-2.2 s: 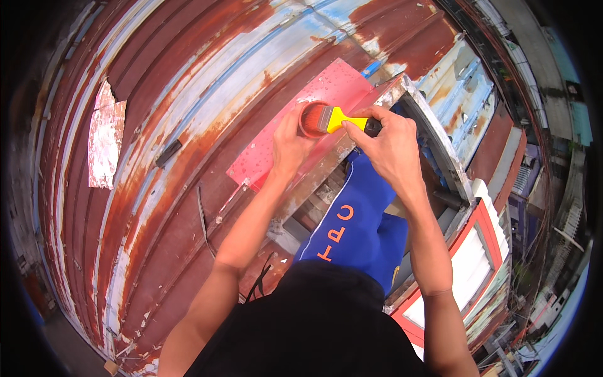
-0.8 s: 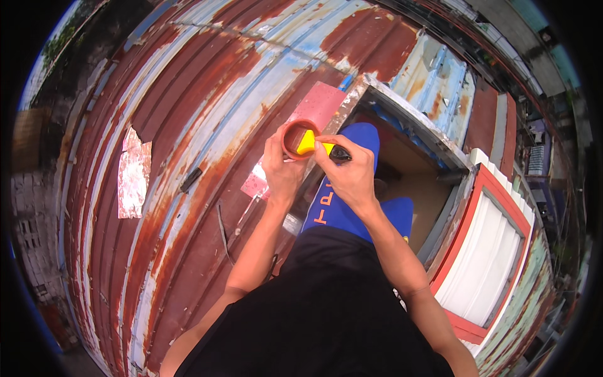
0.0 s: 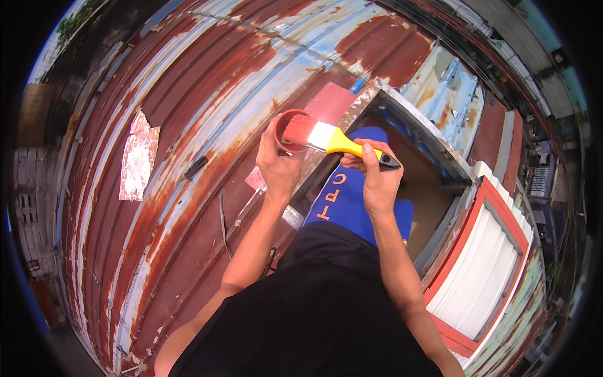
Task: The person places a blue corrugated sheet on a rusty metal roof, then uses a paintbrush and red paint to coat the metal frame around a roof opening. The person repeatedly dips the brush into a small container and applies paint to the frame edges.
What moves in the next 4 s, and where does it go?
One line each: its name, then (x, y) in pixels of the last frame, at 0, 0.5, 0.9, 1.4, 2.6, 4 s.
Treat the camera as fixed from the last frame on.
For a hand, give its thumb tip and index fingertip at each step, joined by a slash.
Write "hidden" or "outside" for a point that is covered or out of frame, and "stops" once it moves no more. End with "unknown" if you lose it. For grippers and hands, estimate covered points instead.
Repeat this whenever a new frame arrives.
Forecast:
yellow-handled paintbrush: (337, 140) (321, 144) (330, 144) (331, 144) (331, 144) (418, 120)
small red paint cup: (293, 132) (306, 140) (298, 134) (293, 133) (299, 135) (240, 135)
left hand: (306, 138)/(282, 116) (318, 144)/(292, 119) (310, 141)/(287, 118) (306, 144)/(286, 122) (308, 145)/(288, 120) (249, 132)/(239, 129)
right hand: (365, 144)/(355, 140) (328, 146)/(333, 140) (348, 147)/(342, 143) (353, 145)/(345, 141) (343, 146)/(344, 142) (434, 125)/(427, 125)

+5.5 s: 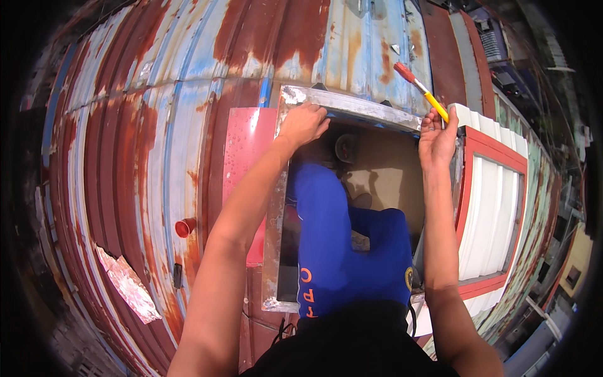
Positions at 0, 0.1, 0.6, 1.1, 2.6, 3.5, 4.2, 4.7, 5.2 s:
yellow-handled paintbrush: (426, 93) (408, 81) (345, 61) (327, 70) (367, 68) (365, 82) (372, 72) (329, 66) (332, 71)
left hand: (327, 121)/(317, 119) (337, 119)/(327, 115) (369, 128)/(362, 123) (368, 133)/(367, 133) (368, 132)/(360, 127) (365, 141)/(354, 135) (365, 141)/(355, 136) (367, 136)/(361, 136) (368, 142)/(360, 139)
right hand: (452, 106)/(435, 104) (439, 86)/(419, 89) (363, 43)/(357, 58) (341, 56)/(338, 67) (381, 58)/(379, 66) (370, 71)/(376, 80) (367, 60)/(379, 69) (333, 58)/(344, 66) (340, 61)/(349, 71)

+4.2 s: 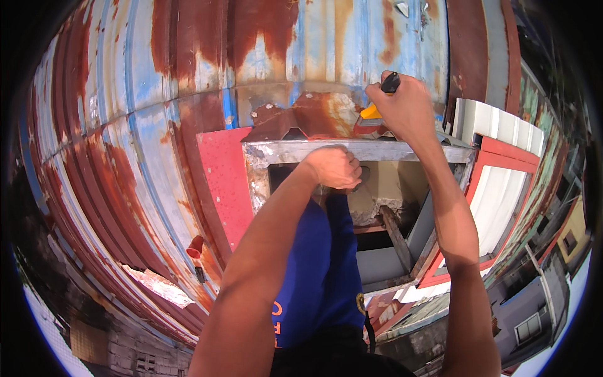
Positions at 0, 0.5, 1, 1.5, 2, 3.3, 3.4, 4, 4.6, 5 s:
yellow-handled paintbrush: (372, 111) (303, 126) (310, 130) (316, 125) (294, 130) (367, 116) (368, 115) (389, 135) (420, 141) (415, 141)
left hand: (357, 181)/(346, 171) (360, 180)/(354, 174) (362, 181)/(352, 172) (360, 179)/(351, 165) (361, 176)/(351, 158) (357, 185)/(346, 169) (356, 184)/(346, 168) (353, 180)/(341, 165) (354, 178)/(341, 168) (351, 172)/(339, 170)
right hand: (367, 89)/(384, 101) (308, 109)/(328, 121) (320, 111)/(336, 127) (332, 102)/(342, 119) (292, 116)/(310, 116) (373, 101)/(385, 116) (379, 99)/(391, 115) (397, 125)/(405, 133) (431, 130)/(439, 141) (429, 131)/(437, 143)

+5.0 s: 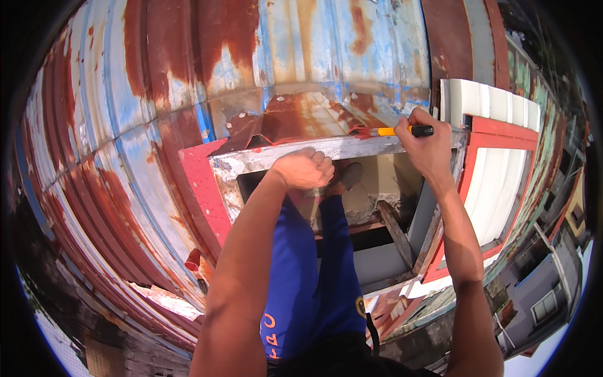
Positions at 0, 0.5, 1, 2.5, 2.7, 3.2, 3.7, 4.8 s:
yellow-handled paintbrush: (387, 131) (388, 130) (395, 133) (466, 116) (464, 126) (436, 97) (228, 150) (230, 185)
left hand: (328, 172)/(314, 172) (328, 175)/(314, 171) (327, 175)/(312, 172) (325, 175)/(312, 169) (325, 173)/(311, 167) (344, 165)/(328, 157) (366, 220)/(353, 212) (354, 227)/(343, 219)
right hand: (401, 117)/(413, 130) (401, 121)/(410, 126) (408, 125)/(416, 132) (473, 108)/(476, 116) (471, 115)/(477, 121) (449, 93)/(446, 92) (225, 144)/(231, 135) (247, 193)/(233, 182)

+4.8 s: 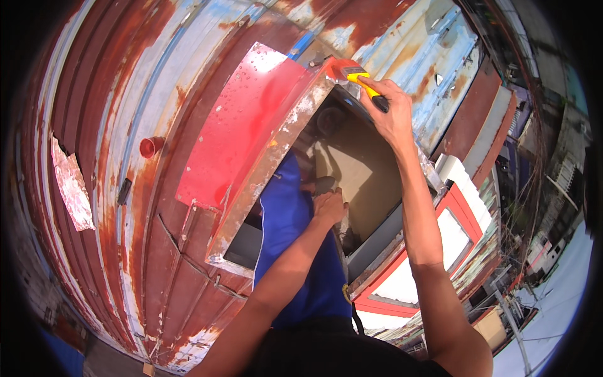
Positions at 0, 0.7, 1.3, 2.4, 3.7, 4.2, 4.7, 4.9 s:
yellow-handled paintbrush: (358, 78) (360, 84) (356, 95) (378, 103) (408, 112) (388, 115) (378, 124) (381, 107)
left hand: (346, 205)/(336, 195) (341, 207)/(331, 195) (335, 207)/(328, 195) (334, 211)/(326, 200) stops
right hand: (364, 93)/(362, 79) (360, 103)/(359, 90) (354, 112)/(353, 99) (375, 117)/(378, 103) (409, 117)/(410, 115) (399, 115)/(392, 116) (373, 129)/(380, 119) (377, 117)/(381, 107)

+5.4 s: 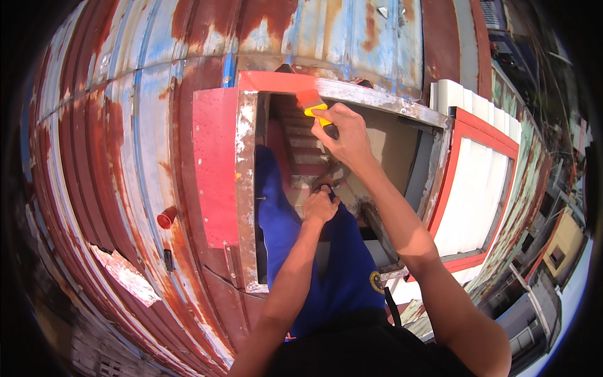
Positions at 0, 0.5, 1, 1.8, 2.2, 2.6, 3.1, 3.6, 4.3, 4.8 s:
yellow-handled paintbrush: (318, 110) (370, 102) (339, 92) (333, 98) (335, 118) (353, 104) (350, 115) (416, 117) (434, 114) (395, 106)
right hand: (316, 123)/(314, 111) (378, 98)/(376, 102) (339, 104)/(338, 90) (333, 116)/(330, 102) (335, 130)/(333, 116) (351, 119)/(351, 105) (350, 129)/(348, 115) (422, 115)/(417, 119) (434, 110)/(436, 109) (408, 102)/(399, 105)

